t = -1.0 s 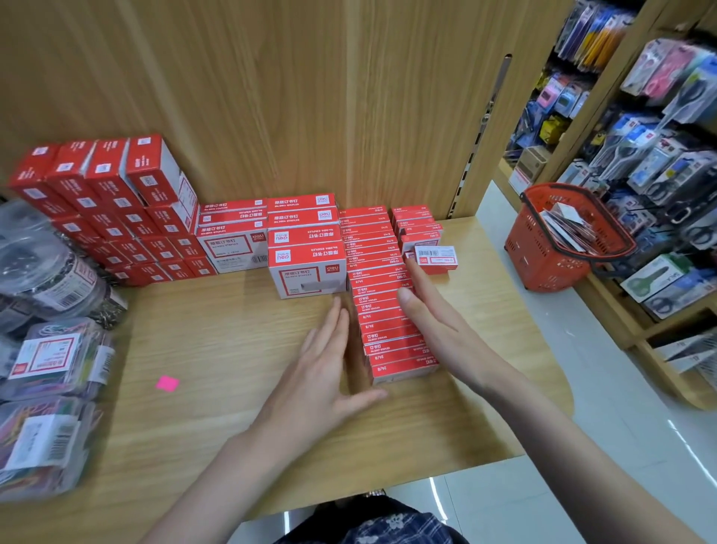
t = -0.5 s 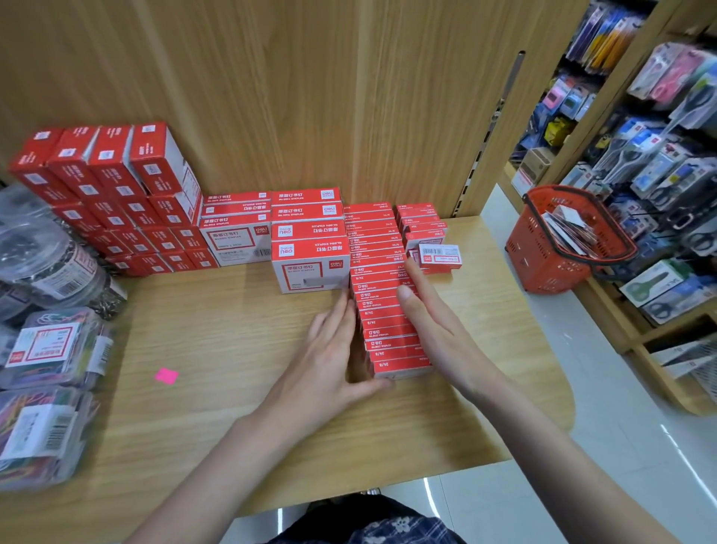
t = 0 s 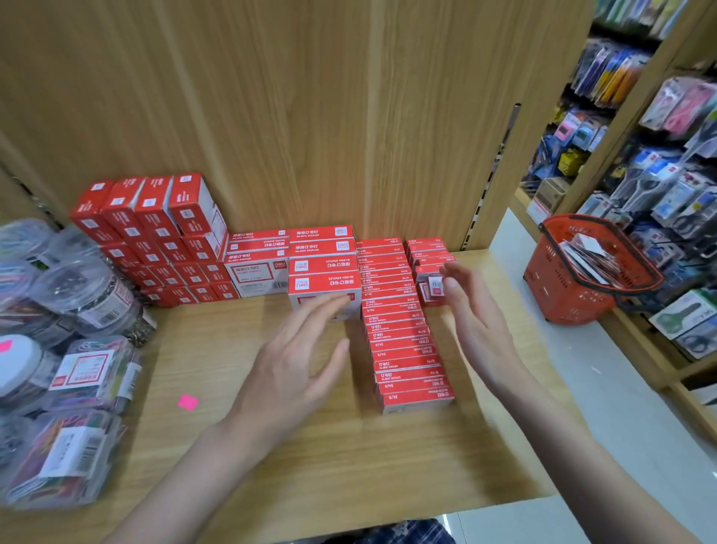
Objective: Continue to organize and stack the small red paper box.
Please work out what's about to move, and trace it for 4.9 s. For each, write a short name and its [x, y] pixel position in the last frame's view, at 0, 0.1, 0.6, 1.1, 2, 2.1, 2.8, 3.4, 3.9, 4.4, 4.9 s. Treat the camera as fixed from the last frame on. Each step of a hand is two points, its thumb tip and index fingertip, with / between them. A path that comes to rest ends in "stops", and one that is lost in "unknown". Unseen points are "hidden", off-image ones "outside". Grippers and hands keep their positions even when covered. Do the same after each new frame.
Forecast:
small red staple box with barcode: [438, 287] [444, 285] [450, 280] [451, 301] [432, 280] [435, 280] [437, 277] [435, 281] stops
left hand: [348, 338]/[350, 294] [362, 311]/[367, 276] [420, 291]/[407, 258] [421, 293]/[410, 259] [424, 291]/[412, 256] [423, 290]/[412, 255] [407, 287]/[384, 271] [389, 291]/[370, 267] [380, 276]/[366, 259] [321, 304]/[304, 261] [318, 302]/[302, 270]
right hand: [442, 277]/[434, 262] [444, 284]/[440, 266] [444, 294]/[458, 281] [438, 324]/[454, 295] [418, 296]/[442, 238] [419, 295]/[439, 235] [439, 272]/[439, 239] [431, 286]/[435, 249] [433, 285]/[432, 267] [350, 295]/[345, 249] [343, 291]/[337, 251]

